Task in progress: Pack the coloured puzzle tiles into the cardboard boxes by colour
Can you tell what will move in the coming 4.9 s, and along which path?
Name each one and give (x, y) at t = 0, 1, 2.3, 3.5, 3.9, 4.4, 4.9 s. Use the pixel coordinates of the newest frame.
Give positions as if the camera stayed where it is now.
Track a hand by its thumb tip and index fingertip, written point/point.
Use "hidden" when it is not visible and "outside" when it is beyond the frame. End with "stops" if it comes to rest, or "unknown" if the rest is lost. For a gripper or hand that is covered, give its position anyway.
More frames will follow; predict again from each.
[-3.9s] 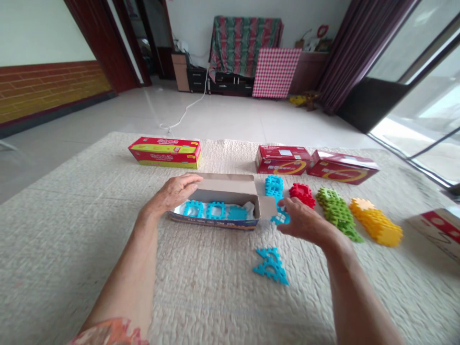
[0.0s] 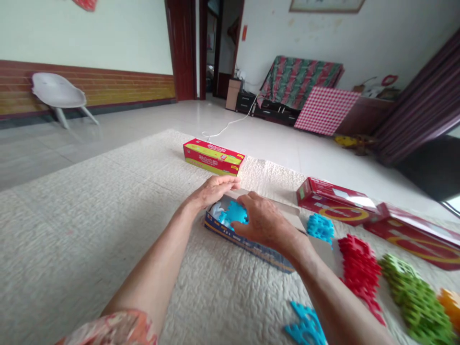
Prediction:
blue solid square tile: (236, 213) (226, 221) stops
blue square frame tile: hidden hidden (322, 269) (258, 224) (251, 232) stops
left hand: (236, 185)/(240, 183) (238, 189)/(241, 186) (241, 194)/(240, 188) (238, 193)/(242, 190) (238, 194)/(242, 189) (243, 195)/(241, 189) (243, 195)/(241, 189)
right hand: (236, 220)/(238, 210) (350, 219)/(341, 216) (320, 274)/(322, 267) (263, 237)/(260, 222) (282, 229)/(283, 217) (348, 228)/(335, 218) (331, 235)/(323, 224)

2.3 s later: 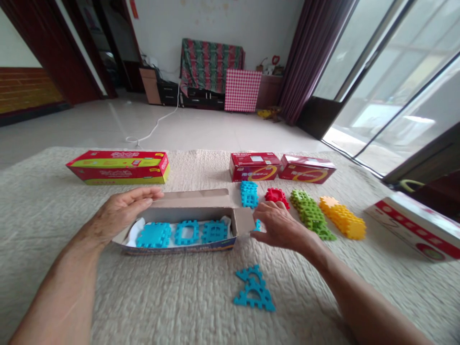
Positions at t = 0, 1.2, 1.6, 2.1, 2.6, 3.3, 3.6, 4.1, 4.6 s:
blue square frame tile: (257, 226) (189, 220) (185, 232) stops
blue square window tile: hidden hidden hidden hidden hidden (247, 195) (247, 199) (252, 201) (261, 202)
right hand: (254, 233)/(255, 226) (190, 233)/(186, 219) (202, 217)/(202, 205) (263, 185)/(256, 181) (255, 196)/(250, 190) (255, 197)/(251, 197) (256, 203)/(248, 201) (248, 225)/(245, 220) (261, 209)/(258, 199)

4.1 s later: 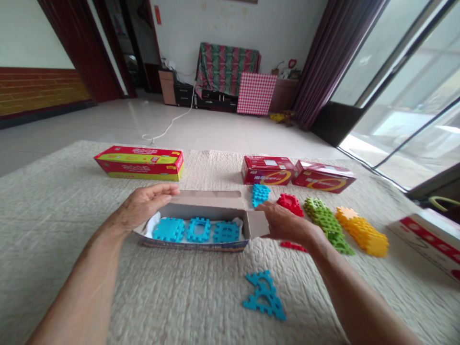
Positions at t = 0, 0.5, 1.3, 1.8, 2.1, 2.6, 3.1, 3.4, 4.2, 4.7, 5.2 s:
blue square window tile: (264, 205) (274, 207) (200, 225) (197, 229) stops
right hand: (260, 230)/(257, 224) (274, 214)/(272, 204) (208, 233)/(199, 216) (275, 183)/(272, 184) (274, 191)/(263, 184) (261, 196)/(256, 191) (248, 196)/(252, 189) (252, 196)/(252, 189) (256, 207)/(253, 203) (261, 207)/(253, 201) (264, 207)/(257, 203)

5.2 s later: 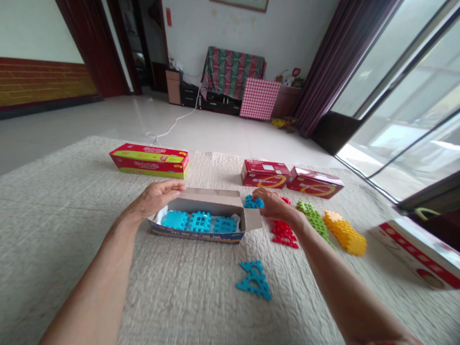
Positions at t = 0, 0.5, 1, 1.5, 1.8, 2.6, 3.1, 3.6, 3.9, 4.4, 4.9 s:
blue square frame tile: (257, 201) (263, 194) (231, 215) (225, 225) stops
blue square frame tile: hidden hidden hidden hidden hidden (257, 200) (205, 201) (175, 218) stops
left hand: (182, 193)/(185, 186) (183, 193)/(186, 186) (183, 193)/(185, 186) (182, 193)/(186, 186) (184, 194)/(186, 186) (185, 193)/(186, 187) (174, 183)/(179, 179) (173, 185)/(179, 179) (174, 185)/(179, 180) (177, 186)/(180, 181) (178, 186)/(181, 182)
right hand: (260, 207)/(253, 203) (264, 200)/(262, 190) (233, 226)/(228, 213) (239, 218)/(238, 206) (269, 202)/(263, 194) (262, 206)/(256, 196) (213, 210)/(202, 198) (189, 220)/(168, 218) (214, 194)/(205, 190) (261, 208)/(254, 201) (262, 203)/(257, 197)

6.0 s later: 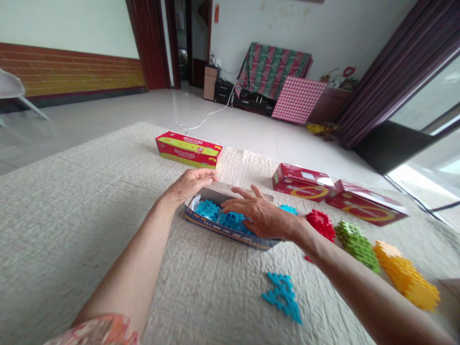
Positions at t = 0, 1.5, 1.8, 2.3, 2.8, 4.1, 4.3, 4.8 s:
blue square window tile: hidden (297, 205) (269, 216) (257, 228) stops
blue square frame tile: hidden hidden hidden hidden (282, 211) (235, 194) (214, 201) (207, 207)
right hand: (254, 219)/(221, 214) (306, 214)/(301, 200) (284, 231)/(274, 214) (282, 233)/(273, 215) (301, 219)/(292, 208) (237, 205)/(235, 189) (210, 211)/(208, 196) (241, 194)/(242, 183)

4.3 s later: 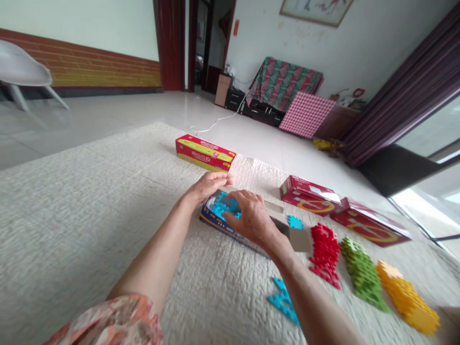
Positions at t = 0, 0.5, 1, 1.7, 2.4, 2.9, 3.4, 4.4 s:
blue square frame tile: (228, 204) (220, 209) stops
blue solid toothed tile: (295, 222) (295, 222) (295, 222) (295, 197) (244, 221) stops
right hand: (226, 212)/(226, 199) (260, 200)/(261, 191) (309, 229)/(296, 214) (300, 211)/(297, 191) (251, 222)/(241, 209) (239, 218)/(217, 214) (295, 227)/(281, 218) (299, 321)/(284, 294)

